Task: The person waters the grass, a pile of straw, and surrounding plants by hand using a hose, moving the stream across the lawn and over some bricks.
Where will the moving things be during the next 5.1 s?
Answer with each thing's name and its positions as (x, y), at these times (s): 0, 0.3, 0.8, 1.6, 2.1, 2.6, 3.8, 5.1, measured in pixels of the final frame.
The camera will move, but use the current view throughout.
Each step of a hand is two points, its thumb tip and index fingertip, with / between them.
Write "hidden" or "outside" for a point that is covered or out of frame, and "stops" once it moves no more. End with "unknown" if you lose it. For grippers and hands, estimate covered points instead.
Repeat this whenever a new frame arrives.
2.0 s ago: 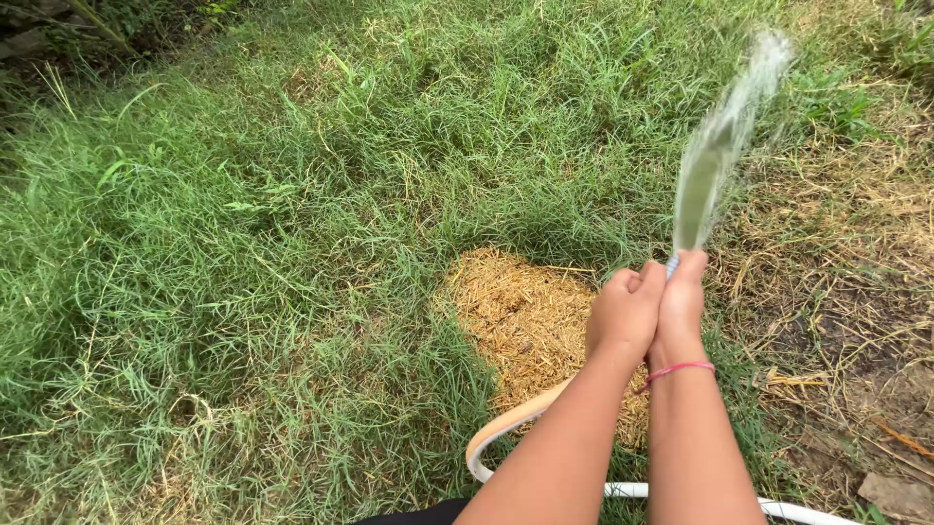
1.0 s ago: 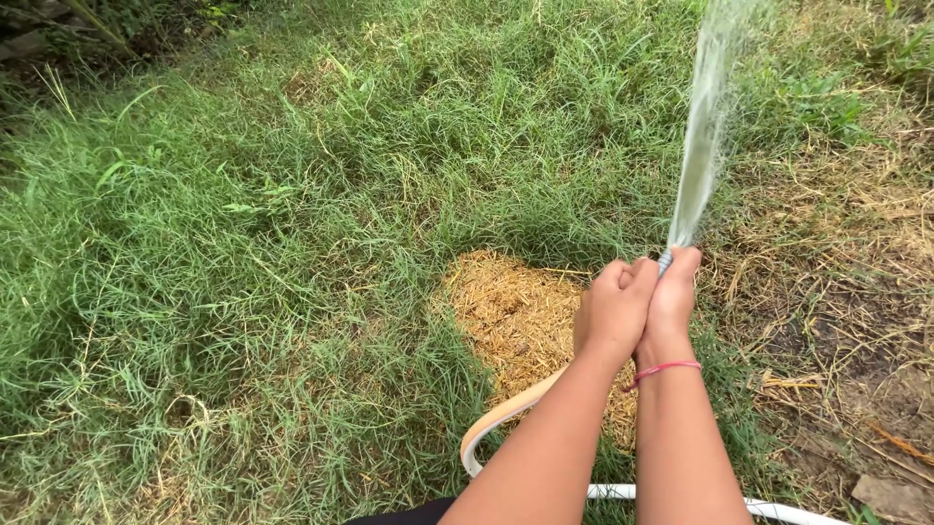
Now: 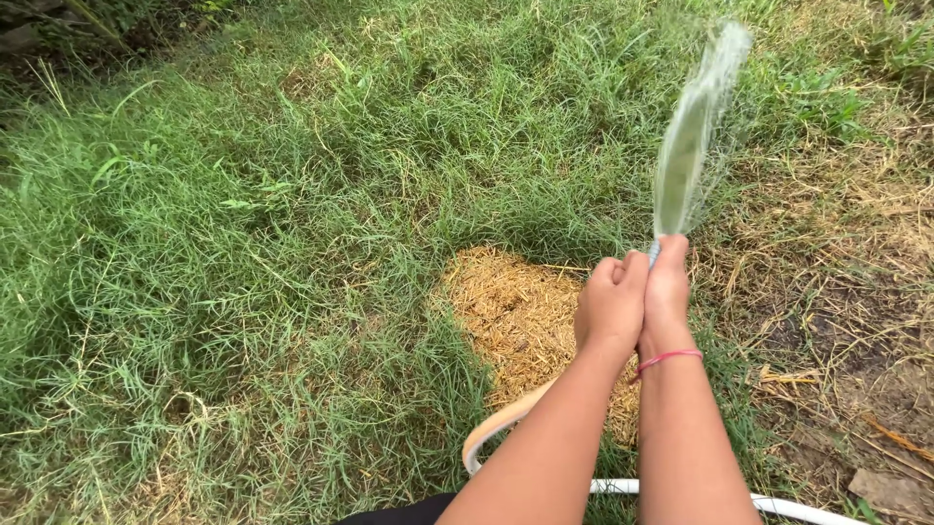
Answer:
white garden hose: (508, 416) (482, 444) (572, 468) (493, 391) (495, 423) (589, 472) (623, 472) (548, 483)
left hand: (640, 255)/(633, 282) (602, 251)/(608, 275) (531, 249)/(547, 271) (633, 306)/(608, 321) (629, 281)/(617, 303) (562, 248)/(574, 274) (515, 267)/(542, 264) (515, 255)/(536, 270)
right hand: (670, 232)/(641, 250) (626, 225)/(606, 250) (555, 223)/(546, 252) (667, 308)/(623, 305) (657, 267)/(632, 282) (583, 220)/(566, 246) (518, 240)/(523, 285) (498, 226)/(484, 262)

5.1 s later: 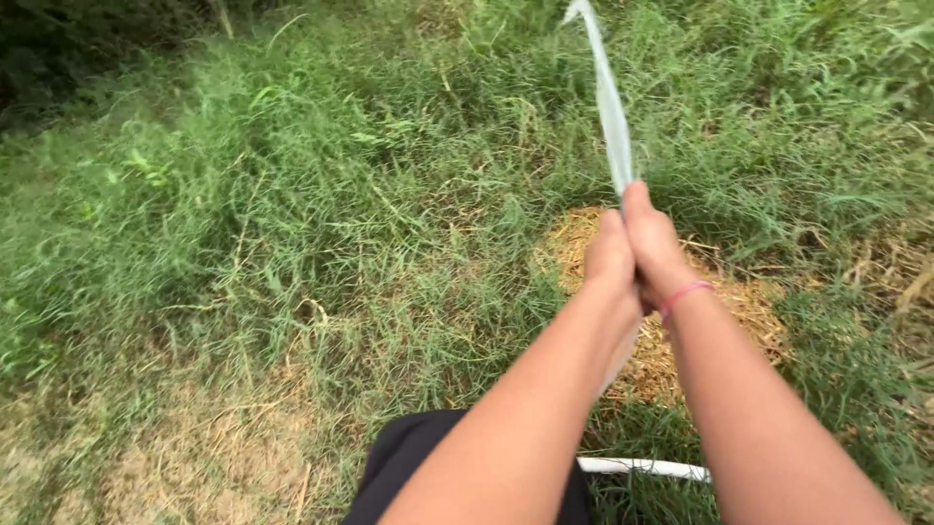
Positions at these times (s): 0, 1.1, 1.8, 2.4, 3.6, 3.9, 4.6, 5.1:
white garden hose: (636, 467) (685, 477) (680, 479) (686, 476) (681, 471) (677, 470) stops
left hand: (649, 220)/(669, 241) (647, 241)/(669, 254) (655, 242)/(663, 260) (672, 235)/(681, 255) (702, 244)/(698, 262) (705, 244)/(701, 266) (704, 235)/(708, 262) (714, 249)/(711, 275)
right hand: (636, 184)/(610, 222) (657, 212)/(647, 250) (679, 212)/(661, 246) (703, 208)/(679, 241) (744, 219)/(705, 246) (745, 224)/(706, 250) (743, 212)/(705, 238) (748, 232)/(717, 251)

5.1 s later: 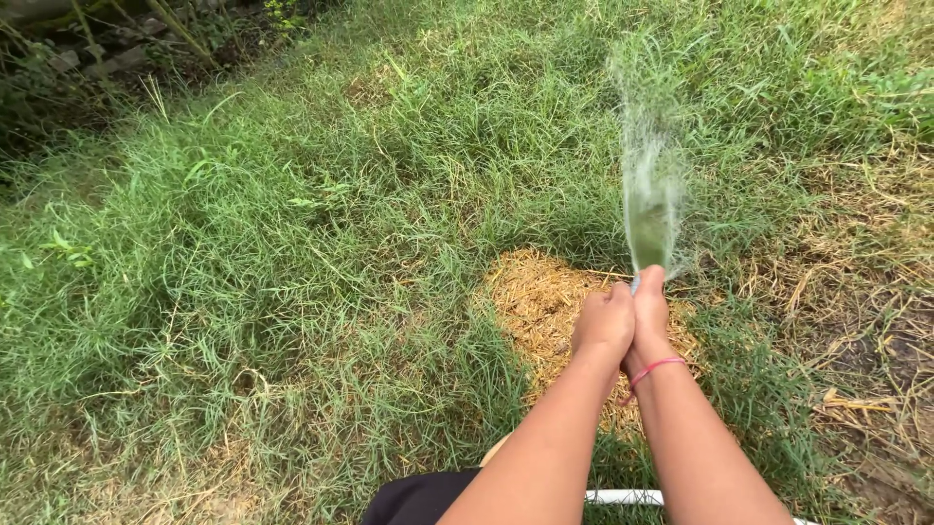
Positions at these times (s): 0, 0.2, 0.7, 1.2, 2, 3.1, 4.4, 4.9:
white garden hose: (622, 497) (630, 493) (521, 397) (512, 430) (621, 497) (524, 423) (612, 287) (546, 266)
left hand: (623, 285)/(627, 308) (618, 279)/(624, 295) (648, 289)/(632, 319) (631, 281)/(626, 304) (614, 264)/(619, 286) (635, 283)/(632, 308) (597, 291)/(607, 306) (535, 275)/(554, 291)
right hand: (651, 267)/(629, 285) (641, 254)/(620, 282) (689, 284)/(656, 293) (662, 266)/(636, 284) (642, 243)/(622, 269) (668, 270)/(640, 288) (622, 265)/(601, 293) (548, 246)/(538, 281)

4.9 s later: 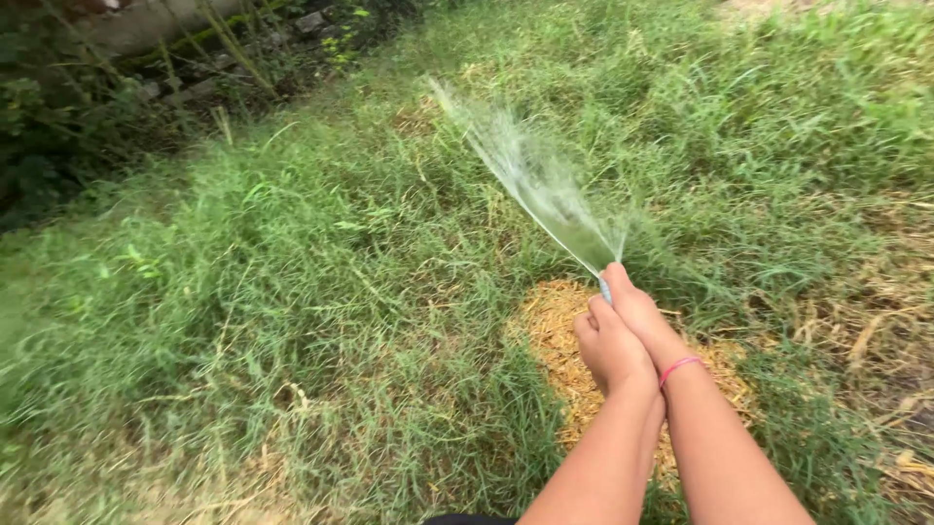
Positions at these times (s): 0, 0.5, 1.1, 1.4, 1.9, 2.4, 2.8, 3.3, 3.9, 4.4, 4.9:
white garden hose: (606, 289) (595, 288) (656, 331) (552, 490) (657, 298) (553, 485) (560, 477) (556, 473) (579, 450) stops
left hand: (596, 297)/(615, 315) (582, 297)/(599, 309) (640, 337)/(642, 354) (657, 338)/(648, 362) (641, 303)/(649, 323) (651, 302)/(657, 323) (648, 280)/(656, 305) (679, 304)/(674, 331) (714, 306)/(704, 332) (721, 300)/(711, 323) (726, 322)/(714, 351)
right hand: (608, 268)/(597, 304) (600, 267)/(592, 303) (661, 308)/(646, 342) (693, 319)/(662, 341) (663, 278)/(644, 310) (677, 277)/(656, 308) (670, 256)/(649, 290) (710, 282)/(684, 306) (753, 286)/(719, 310) (758, 277)/(717, 301) (769, 304)/(734, 326)

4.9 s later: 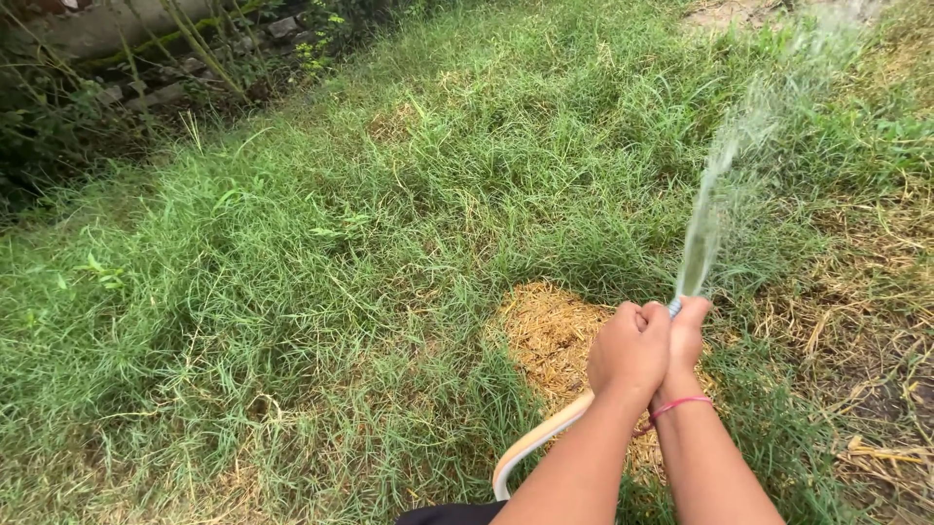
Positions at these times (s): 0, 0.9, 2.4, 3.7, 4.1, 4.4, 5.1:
white garden hose: (540, 433) (513, 486) (496, 398) (500, 374) (492, 381) (456, 428) outside
left hand: (657, 307)/(649, 334) (625, 303)/(627, 327) (679, 353)/(673, 360) (706, 325)/(696, 340) (675, 300)/(667, 324) (618, 270)/(627, 300) (527, 292)/(545, 288)
right hand: (695, 293)/(668, 313) (647, 283)/(629, 308) (745, 375)/(696, 365) (780, 347)/(734, 343) (753, 314)/(706, 315) (673, 258)/(638, 277) (547, 259)/(537, 303)

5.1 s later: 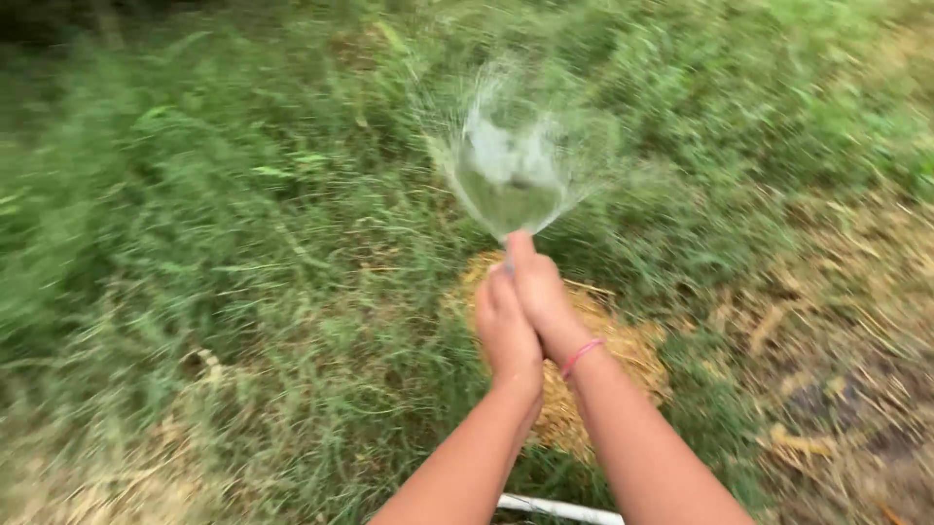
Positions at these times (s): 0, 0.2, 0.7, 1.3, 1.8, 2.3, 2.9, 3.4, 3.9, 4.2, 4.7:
white garden hose: (555, 509) (533, 501) (426, 435) (335, 365) (432, 424) (388, 333) (461, 467) (459, 449) (467, 428) (477, 429) (462, 419)
left hand: (496, 272)/(515, 268) (422, 282)/(448, 275) (320, 389)/(342, 363) (325, 390)/(348, 375) (340, 389)/(358, 368) (381, 353)/(399, 347) (430, 289)/(441, 303) (453, 271)/(459, 282) (474, 263)/(479, 285) (462, 265)/(474, 283) (486, 254)/(488, 265)
right hand: (521, 236)/(506, 280) (428, 252)/(435, 293) (313, 351)/(329, 387) (330, 341)/(333, 382) (333, 356)/(349, 397) (383, 312)/(385, 350) (453, 253)/(443, 282) (478, 239)/(462, 269) (501, 232)/(486, 260) (480, 229)/(472, 267) (516, 225)/(503, 250)

